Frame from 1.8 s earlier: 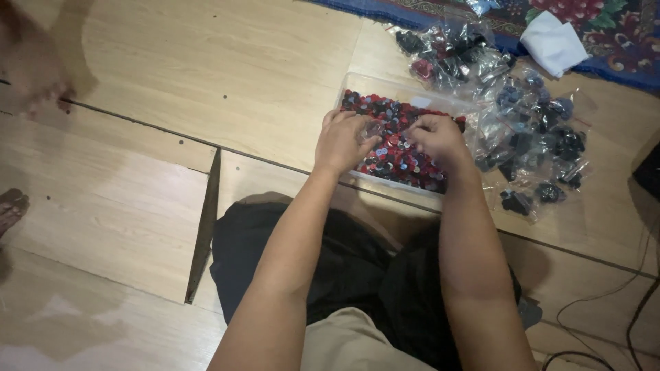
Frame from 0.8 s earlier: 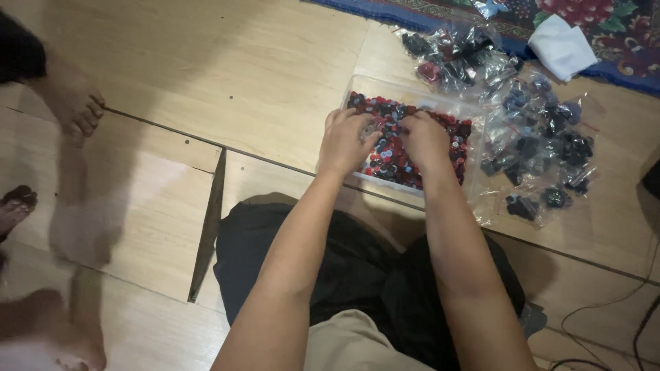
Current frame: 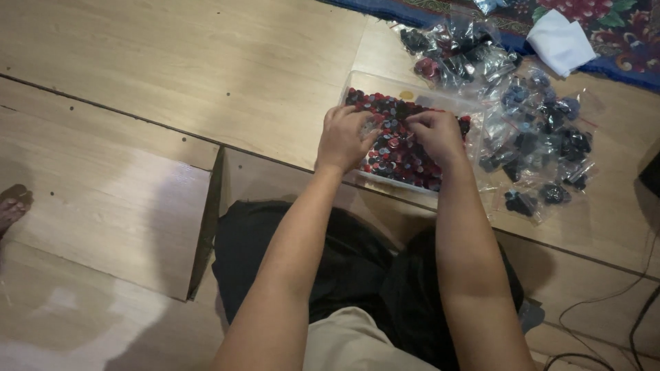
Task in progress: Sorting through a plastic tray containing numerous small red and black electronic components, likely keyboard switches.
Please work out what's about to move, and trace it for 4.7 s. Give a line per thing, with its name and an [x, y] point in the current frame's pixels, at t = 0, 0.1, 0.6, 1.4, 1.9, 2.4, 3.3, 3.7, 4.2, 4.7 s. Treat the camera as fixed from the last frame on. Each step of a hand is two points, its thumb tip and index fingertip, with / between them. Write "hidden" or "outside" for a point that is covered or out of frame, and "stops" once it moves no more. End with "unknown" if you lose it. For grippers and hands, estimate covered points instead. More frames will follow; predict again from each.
right hand: [412, 124]/[407, 119] [415, 125]/[410, 121] [386, 128]/[376, 118] [400, 121]/[397, 118] [386, 146]/[383, 141] [394, 116]/[396, 114] [435, 154]/[424, 154] [414, 135]/[410, 129] [401, 120]/[399, 117] [402, 131]/[396, 123]

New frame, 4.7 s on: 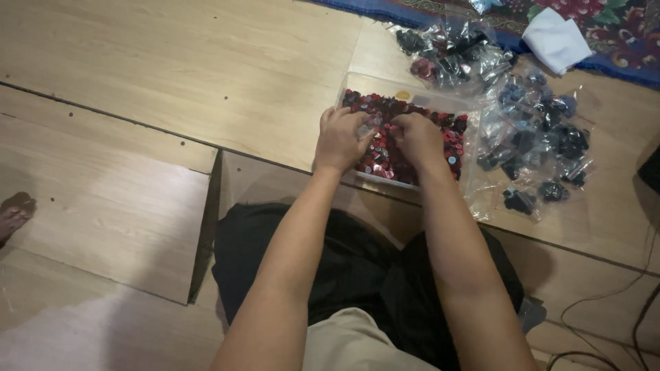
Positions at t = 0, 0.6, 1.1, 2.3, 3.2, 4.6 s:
right hand: [398, 132]/[392, 124] [400, 130]/[398, 122] [392, 120]/[388, 114] [398, 131]/[396, 124] [407, 130]/[404, 125] [389, 124]/[388, 118]

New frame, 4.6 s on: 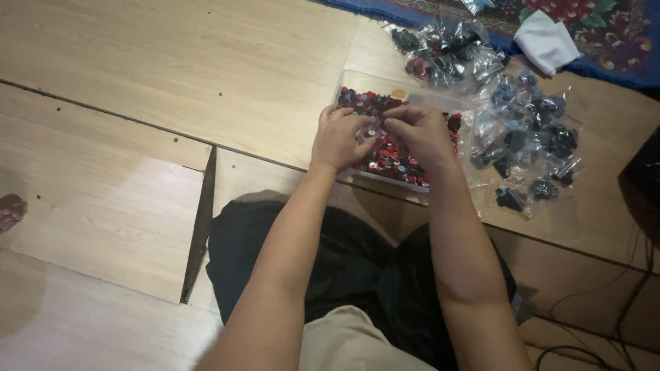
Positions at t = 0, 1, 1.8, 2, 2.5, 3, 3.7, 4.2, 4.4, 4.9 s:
small clear zip bag of buttons: [369, 129] [368, 129] [369, 129] [369, 130] [368, 128] [367, 130] [366, 134] [369, 130] [373, 129] [397, 138]
left hand: [377, 139]/[370, 120] [374, 141]/[372, 123] [378, 142]/[372, 123] [378, 142]/[370, 123] [372, 138]/[368, 121] [376, 139]/[369, 121] [371, 140]/[370, 123] [377, 137]/[367, 126] [378, 139]/[370, 125] [402, 151]/[397, 130]
right hand: [386, 123]/[385, 116] [382, 119]/[387, 110] [413, 120]/[413, 111] [398, 123]/[403, 110] [396, 123]/[380, 114] [405, 134]/[392, 133] [392, 135]/[380, 125] [431, 148]/[426, 147] [415, 147]/[418, 143] [413, 135]/[415, 134]

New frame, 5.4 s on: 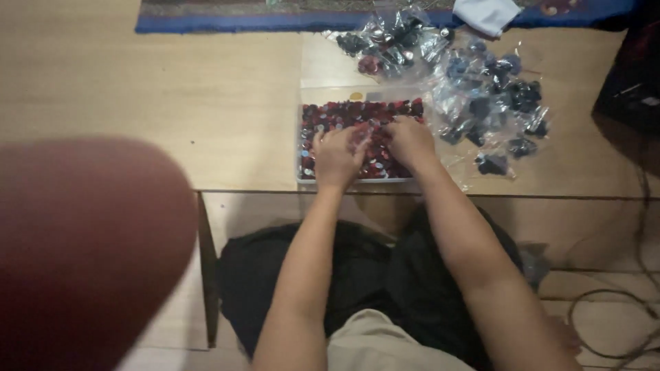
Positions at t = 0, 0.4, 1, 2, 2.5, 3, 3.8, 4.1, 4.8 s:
left hand: [370, 143]/[359, 129] [372, 144]/[361, 130] [371, 149]/[363, 132] [370, 144]/[358, 132] [372, 144]/[360, 132] [371, 149]/[362, 137] [356, 140]/[348, 126] [361, 140]/[351, 130] [365, 146]/[357, 134]
right hand: [387, 141]/[386, 137] [391, 128]/[387, 123] [378, 138]/[372, 131] [393, 128]/[391, 122] [393, 125]/[389, 121] [377, 127]/[373, 118] [380, 139]/[374, 135] [379, 145]/[375, 145] [389, 127]/[386, 117]

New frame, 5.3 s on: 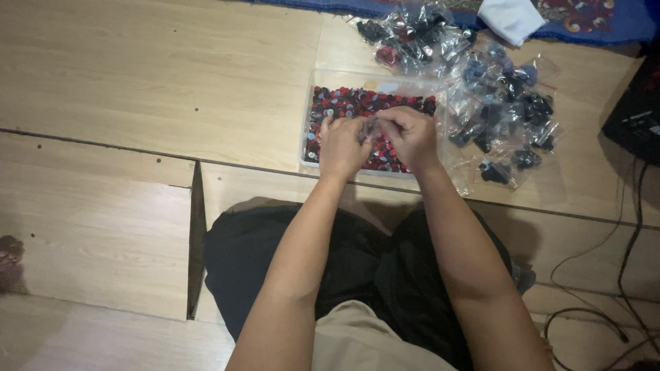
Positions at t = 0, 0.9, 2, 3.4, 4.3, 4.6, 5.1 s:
right hand: [379, 117]/[374, 117] [401, 133]/[396, 127] [385, 135]/[382, 133] [409, 123]/[396, 113] [387, 129]/[381, 126] [386, 138]/[379, 140] [401, 125]/[402, 117]

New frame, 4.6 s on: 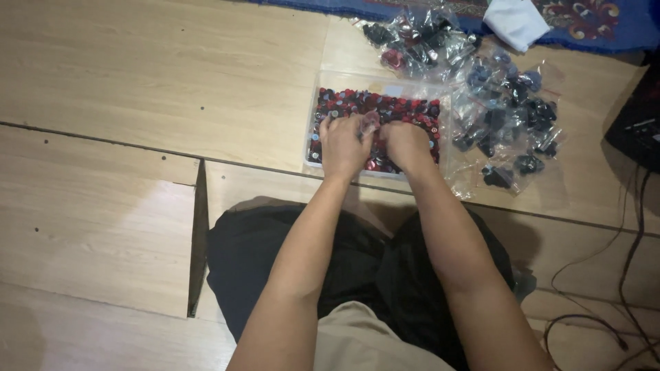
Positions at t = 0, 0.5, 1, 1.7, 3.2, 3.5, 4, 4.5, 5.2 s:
small clear zip bag of buttons: [368, 125] [371, 125] [372, 129] [367, 124] [378, 138] [377, 139] [378, 138] [377, 136] [495, 93]
left hand: [372, 131]/[365, 122] [374, 134]/[368, 123] [375, 136]/[369, 124] [377, 128]/[366, 123] [373, 132]/[374, 130] [375, 133]/[374, 133] [373, 134]/[374, 133] [375, 135]/[374, 133] [376, 133]/[371, 120]
right hand: [390, 140]/[383, 141] [405, 127]/[407, 119] [405, 116]/[409, 108] [379, 145]/[375, 122] [385, 129]/[383, 127] [384, 130]/[381, 131] [384, 131]/[385, 130] [379, 132]/[379, 133] [449, 165]/[460, 159]

